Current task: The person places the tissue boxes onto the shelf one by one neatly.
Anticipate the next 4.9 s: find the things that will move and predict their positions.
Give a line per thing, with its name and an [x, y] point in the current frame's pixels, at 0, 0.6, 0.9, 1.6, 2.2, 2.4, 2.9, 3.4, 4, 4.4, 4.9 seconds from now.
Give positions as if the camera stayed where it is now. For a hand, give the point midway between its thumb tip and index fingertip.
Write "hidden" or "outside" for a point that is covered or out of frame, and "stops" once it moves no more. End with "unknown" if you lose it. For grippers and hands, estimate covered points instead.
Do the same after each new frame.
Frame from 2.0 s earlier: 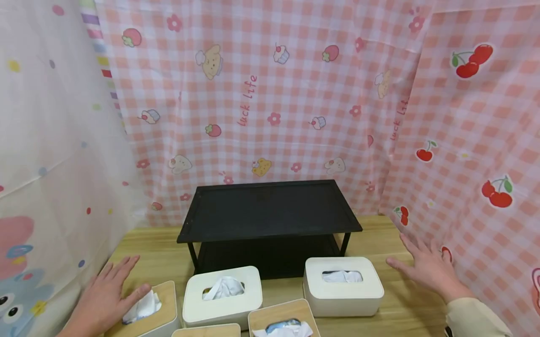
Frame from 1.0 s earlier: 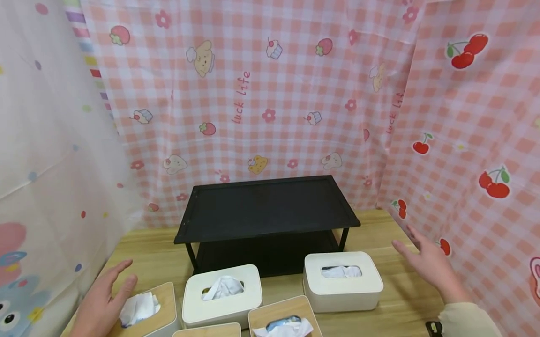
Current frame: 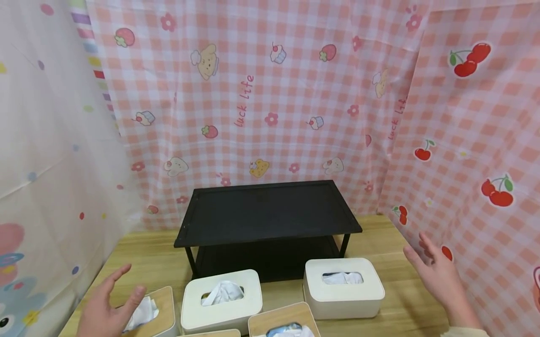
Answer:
left hand: [142, 268] [150, 275] [154, 278] [165, 287] [178, 290] [182, 290] [189, 292] [192, 292] [193, 295] stops
right hand: [405, 236] [396, 239] [394, 242] [380, 249] [363, 255] [356, 258] [338, 263] [316, 268] [286, 279] [272, 287] [264, 292]

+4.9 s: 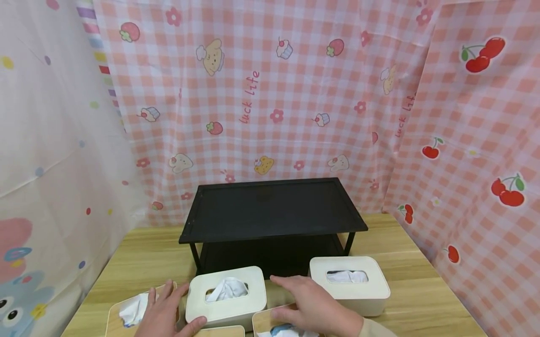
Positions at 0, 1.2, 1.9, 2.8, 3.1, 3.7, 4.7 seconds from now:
white tissue box: [226, 296] [239, 294] [243, 290] [240, 283] [237, 272] [236, 270] [235, 265]
left hand: [201, 292] [216, 291] [220, 283] [218, 276] [214, 269] [209, 272] [211, 274]
right hand: [269, 289] [268, 287] [268, 281] [271, 270] [269, 260] [268, 266] [264, 264]

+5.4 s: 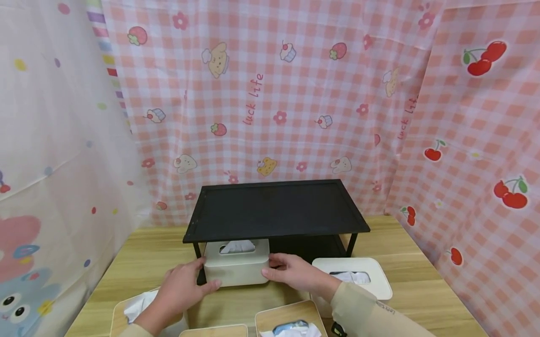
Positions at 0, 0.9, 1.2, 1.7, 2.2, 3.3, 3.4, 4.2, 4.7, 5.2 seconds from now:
left hand: [216, 265] [220, 272] [220, 271] [219, 266] [218, 268] [233, 277] [235, 278] [255, 287] [265, 284] [282, 286]
right hand: [264, 259] [262, 259] [262, 258] [261, 256] [263, 256] [269, 259] [269, 258] [294, 254] [322, 253] [348, 255]

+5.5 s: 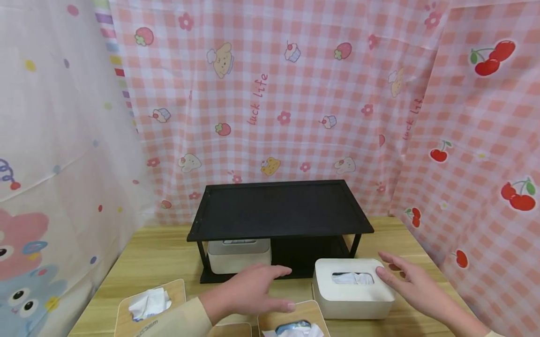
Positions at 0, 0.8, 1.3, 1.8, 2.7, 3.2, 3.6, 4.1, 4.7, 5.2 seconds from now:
white tissue box: [354, 286] [354, 286] [354, 287] [350, 287] [336, 286] [332, 284] [329, 284] [320, 273] [313, 273] [313, 274]
left hand: [292, 283] [307, 288] [315, 296] [320, 302] [314, 300] [311, 294] [307, 291] [295, 275] [283, 264] [283, 263]
right hand: [370, 257] [385, 276] [381, 281] [378, 280] [366, 275] [361, 273] [357, 274] [347, 267] [341, 270] [339, 270]

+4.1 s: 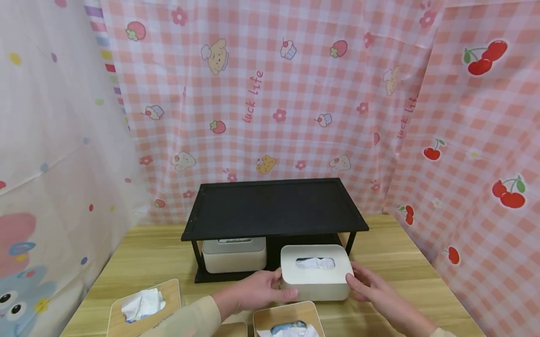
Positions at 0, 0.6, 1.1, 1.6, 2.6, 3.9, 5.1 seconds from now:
white tissue box: [316, 271] [309, 272] [309, 272] [308, 271] [301, 257] [300, 251] [300, 250]
left hand: [291, 274] [279, 263] [279, 261] [276, 258] [277, 256] [281, 255] [214, 264]
right hand: [342, 264] [336, 267] [335, 268] [333, 265] [324, 261] [323, 246] [321, 268]

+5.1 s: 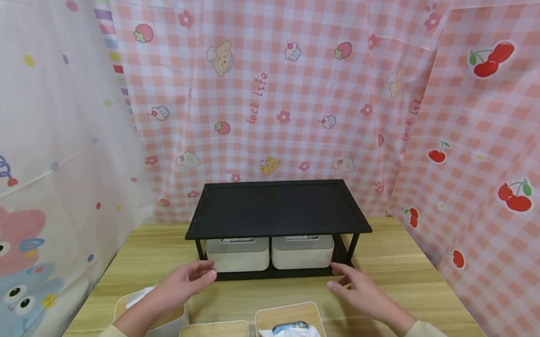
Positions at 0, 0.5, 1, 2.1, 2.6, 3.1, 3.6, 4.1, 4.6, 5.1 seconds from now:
tissue box with wooden lid: [150, 313] [150, 313] [150, 313] [150, 313] [150, 312] [168, 306] [226, 293] [234, 291] [234, 291] [237, 287]
left hand: [217, 263] [200, 267] [178, 271] [120, 286] [119, 306] [151, 301] [202, 288] [209, 285] stops
right hand: [324, 269] [317, 270] [304, 268] [250, 274] [233, 280] [235, 283] [254, 285] [262, 282] [264, 278] [264, 275]

